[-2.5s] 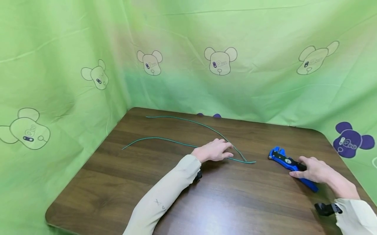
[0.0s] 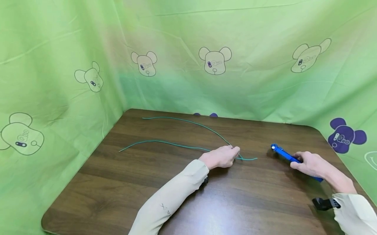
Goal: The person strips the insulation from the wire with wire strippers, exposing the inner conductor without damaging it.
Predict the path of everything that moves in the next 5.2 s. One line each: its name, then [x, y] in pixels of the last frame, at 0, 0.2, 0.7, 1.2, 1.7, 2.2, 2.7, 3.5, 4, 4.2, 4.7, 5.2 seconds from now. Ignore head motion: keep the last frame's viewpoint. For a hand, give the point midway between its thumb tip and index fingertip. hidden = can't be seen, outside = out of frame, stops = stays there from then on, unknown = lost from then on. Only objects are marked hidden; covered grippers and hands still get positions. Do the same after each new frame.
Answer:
blue and black wire stripper: [292, 159] [292, 159] [293, 155] [290, 148] [288, 138] [286, 131] [282, 128] [277, 122] [274, 117] [272, 118] [273, 120] [265, 123]
green wire: [186, 147] [186, 147] [189, 145] [190, 144] [189, 143] [190, 142] [187, 143] [186, 141] [182, 140] [181, 139] [179, 136] [175, 135]
left hand: [245, 157] [247, 158] [250, 157] [249, 155] [250, 152] [251, 148] [251, 143] [247, 134] [243, 131] [241, 129] [237, 125] [233, 121]
right hand: [302, 160] [302, 160] [303, 158] [298, 153] [298, 143] [293, 136] [290, 134] [282, 127] [278, 123] [276, 124] [273, 126] [265, 127]

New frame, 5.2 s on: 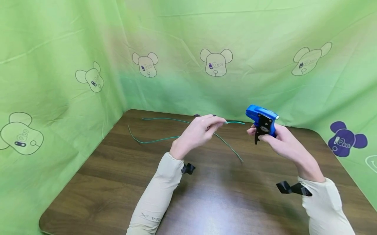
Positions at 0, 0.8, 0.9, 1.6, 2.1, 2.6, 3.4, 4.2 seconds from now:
blue and black wire stripper: [265, 127] [260, 129] [260, 129] [259, 130] [258, 132] [255, 132] [253, 133] [252, 135]
green wire: [175, 137] [171, 136] [171, 136] [167, 141] [166, 141] [166, 141] [168, 140] [169, 138]
right hand: [265, 131] [262, 135] [261, 136] [259, 140] [254, 142] [251, 145] [248, 146] [248, 149]

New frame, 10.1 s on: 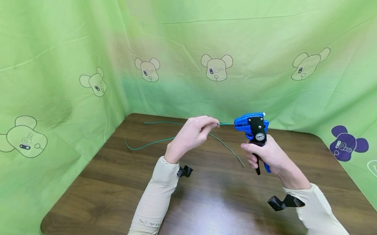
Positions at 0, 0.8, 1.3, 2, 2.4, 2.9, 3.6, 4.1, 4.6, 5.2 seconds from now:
blue and black wire stripper: [259, 135] [260, 135] [262, 136] [279, 135] [281, 134] [279, 134] [275, 134] stops
green wire: [171, 138] [171, 139] [171, 137] [165, 137] [165, 142] [170, 142] [170, 145] [171, 148] [173, 149] [174, 151]
left hand: [227, 126] [227, 126] [226, 126] [220, 124] [225, 129] [229, 133] [230, 137] [231, 140] [232, 144] [234, 149]
right hand: [257, 150] [259, 150] [259, 150] [276, 148] [279, 147] [279, 147] [278, 146] [279, 146] [280, 145] [278, 142]

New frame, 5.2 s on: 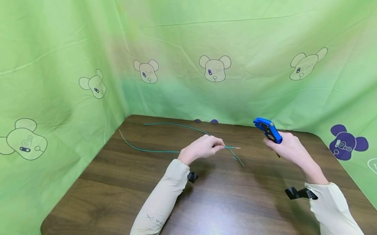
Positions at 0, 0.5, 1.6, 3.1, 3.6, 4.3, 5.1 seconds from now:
blue and black wire stripper: [272, 134] [272, 135] [270, 139] stops
green wire: [174, 152] [176, 155] [176, 158] [175, 161] stops
left hand: [234, 149] [234, 155] [234, 165] [236, 158] [239, 157] [242, 154] [245, 157]
right hand: [277, 142] [279, 143] [279, 147] [276, 149] stops

